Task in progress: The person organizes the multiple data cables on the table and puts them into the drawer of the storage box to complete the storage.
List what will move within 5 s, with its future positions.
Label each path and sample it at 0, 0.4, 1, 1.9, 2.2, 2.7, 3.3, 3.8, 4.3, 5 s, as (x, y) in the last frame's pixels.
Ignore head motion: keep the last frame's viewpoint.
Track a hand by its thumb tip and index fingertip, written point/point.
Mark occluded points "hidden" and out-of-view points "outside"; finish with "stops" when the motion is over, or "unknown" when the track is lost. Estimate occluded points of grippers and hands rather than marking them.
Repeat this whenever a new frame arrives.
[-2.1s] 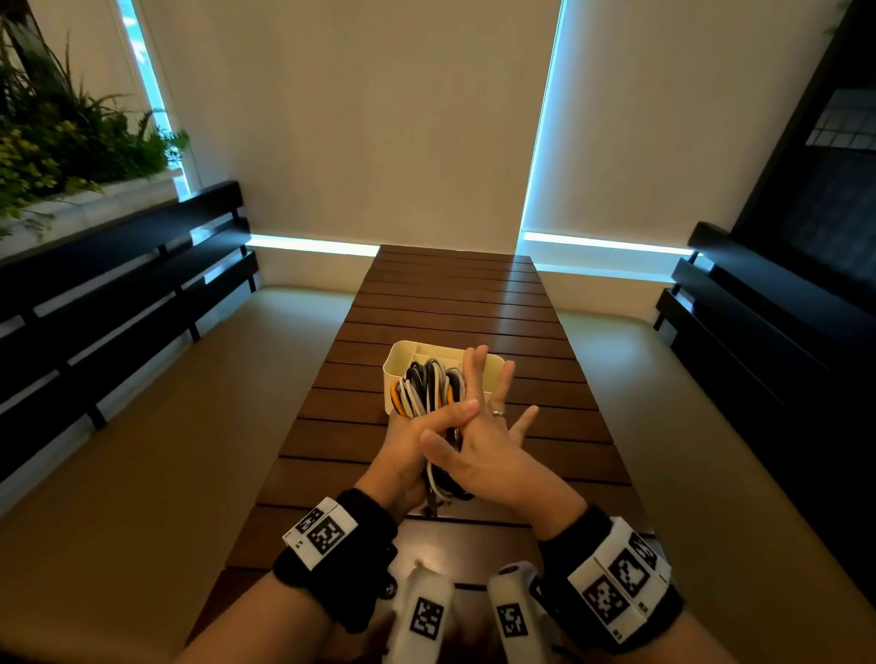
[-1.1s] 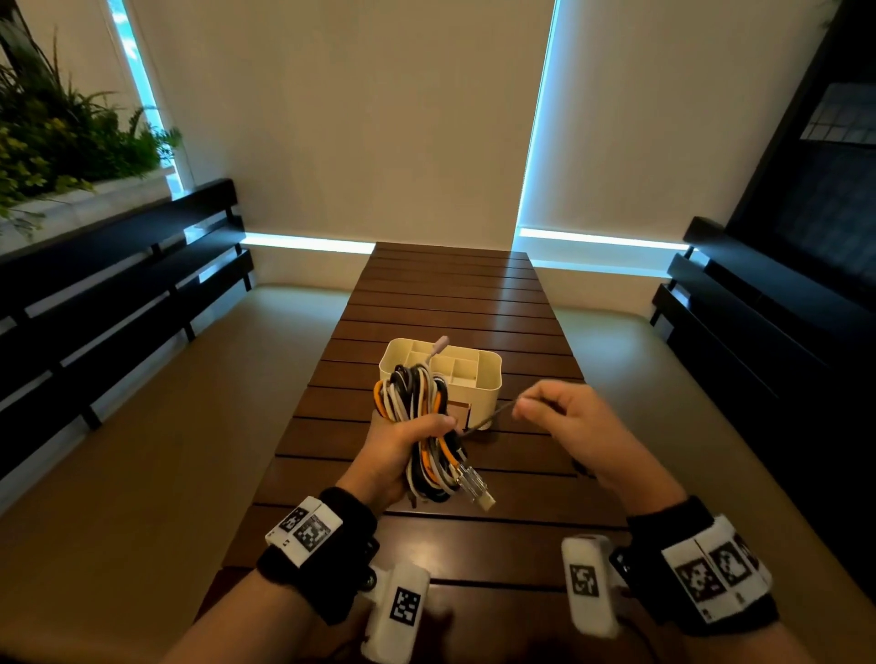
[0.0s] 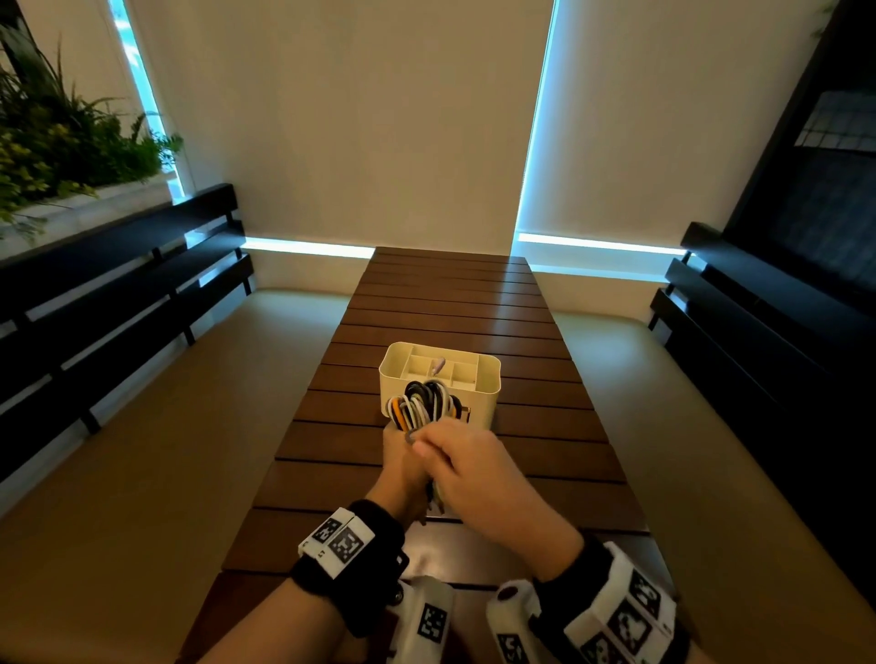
bundle of coiled data cables: (426, 411) (452, 418) (477, 515) (447, 457) (457, 447) (451, 439) (482, 441) (504, 433) (508, 432) (528, 472)
cream storage box with compartments: (439, 378) (439, 378) (439, 378) (439, 378) (439, 378) (439, 378) (439, 378) (439, 378) (443, 369) (474, 428)
small pink drawer: (417, 407) (417, 407) (417, 407) (417, 407) (417, 407) (417, 407) (417, 407) (417, 407) (444, 366) hidden
left hand: (454, 423)/(448, 433) (415, 509)/(411, 506) (489, 551)/(501, 521) (469, 462)/(470, 435) (480, 430)/(475, 412) (483, 439)/(477, 411) (443, 361)/(497, 370) (441, 406)/(440, 405) (431, 395)/(437, 386) (479, 455)/(478, 452)
right hand: (416, 439)/(402, 437) (419, 468)/(416, 466) (471, 459)/(467, 465) (470, 450)/(450, 451) (433, 404)/(448, 414) (478, 386)/(449, 390) (457, 424)/(458, 408) (486, 418)/(489, 410) (489, 419)/(488, 414) (513, 454)/(513, 450)

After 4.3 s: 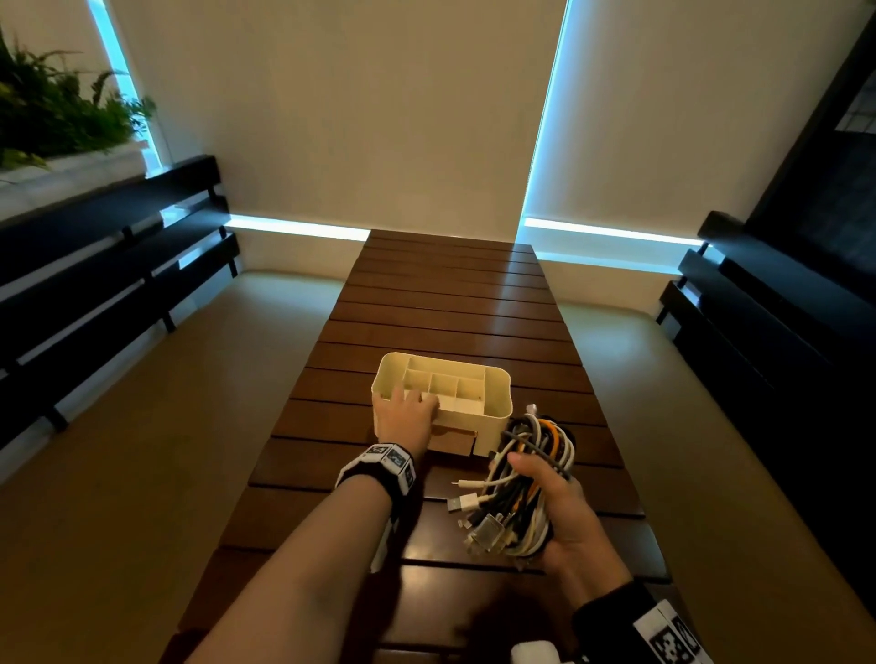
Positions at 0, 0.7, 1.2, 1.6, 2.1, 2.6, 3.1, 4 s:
bundle of coiled data cables: (520, 483) (541, 526) (530, 555) (526, 562) (525, 553) (448, 546) (442, 570) (459, 587)
cream storage box with compartments: (442, 400) (478, 474) (472, 502) stops
small pink drawer: (446, 441) hidden hidden (445, 584) (458, 624) (460, 652) (460, 640) (472, 642)
left hand: (427, 415)/(434, 403) (481, 496)/(480, 487) (465, 555)/(477, 506) (462, 580)/(463, 558) (476, 659)/(472, 628) (423, 601)/(423, 577) (421, 608)/(422, 580) (421, 615)/(419, 625)
right hand: (497, 469)/(495, 457) (523, 505)/(523, 496) (513, 532)/(507, 515) (510, 540)/(500, 526) (502, 539)/(498, 519) (424, 570)/(452, 515) (436, 627)/(452, 555) (460, 607)/(456, 549)

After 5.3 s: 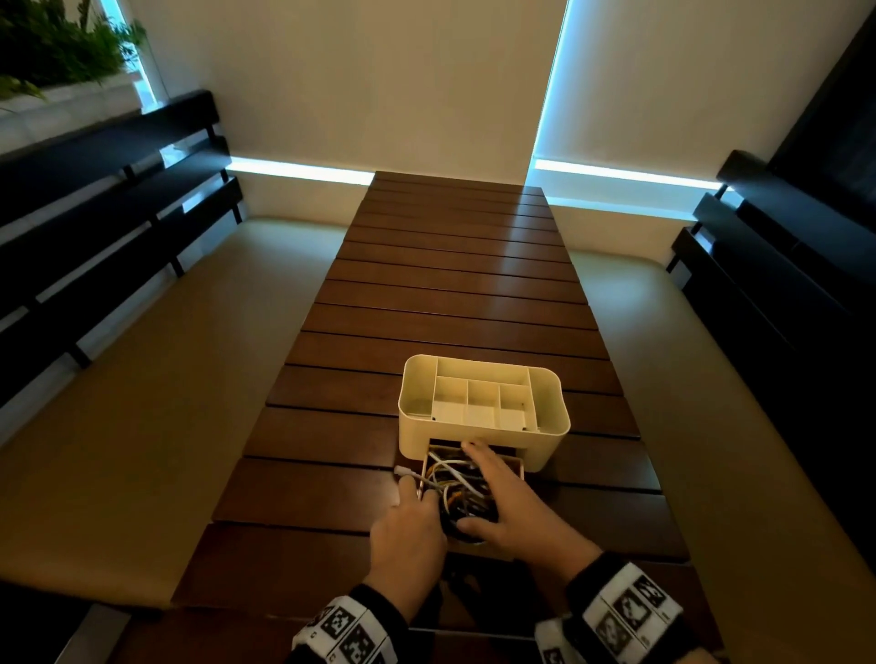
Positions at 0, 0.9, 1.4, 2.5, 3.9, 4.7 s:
bundle of coiled data cables: (458, 487) (468, 484) (467, 490) (471, 495) (474, 482) (484, 493)
left hand: (438, 505)/(435, 491) (434, 505)/(420, 446) (437, 550)/(446, 506) (427, 572)/(426, 550) (473, 521)/(470, 441) (503, 531)/(502, 470)
right hand: (452, 518)/(455, 442) (453, 537)/(451, 522) (466, 530)/(468, 517) (488, 561)/(490, 549) (451, 563)/(462, 510) (502, 535)/(526, 454)

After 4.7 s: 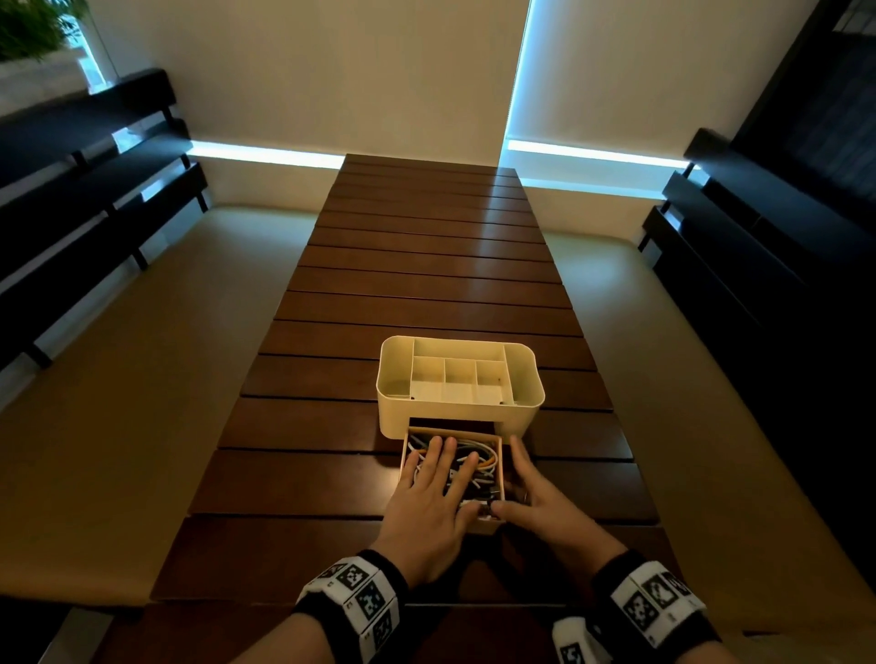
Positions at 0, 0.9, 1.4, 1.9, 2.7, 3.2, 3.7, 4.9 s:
bundle of coiled data cables: (463, 470) (464, 470) (474, 463) (471, 459) (458, 457) (428, 447) hidden hidden
cream storage box with compartments: (458, 385) (458, 385) (456, 396) (458, 399) (458, 402) (458, 409) (454, 417) (445, 342)
small pink drawer: (454, 479) (458, 478) (461, 472) (462, 471) (458, 472) (465, 464) (452, 467) (441, 383)
left hand: (481, 505)/(480, 447) (475, 567)/(469, 471) (469, 524)/(466, 444) (459, 485)/(457, 471) (434, 532)/(444, 513) (445, 510)/(447, 503) (408, 480)/(429, 403) (412, 383)/(406, 360)
right hand: (480, 509)/(503, 431) (469, 421)/(483, 331) (466, 445)/(460, 348) (470, 443)/(465, 351) (467, 447)/(464, 354) (472, 454)/(466, 359) (475, 465)/(455, 377) (483, 376)/(485, 330)

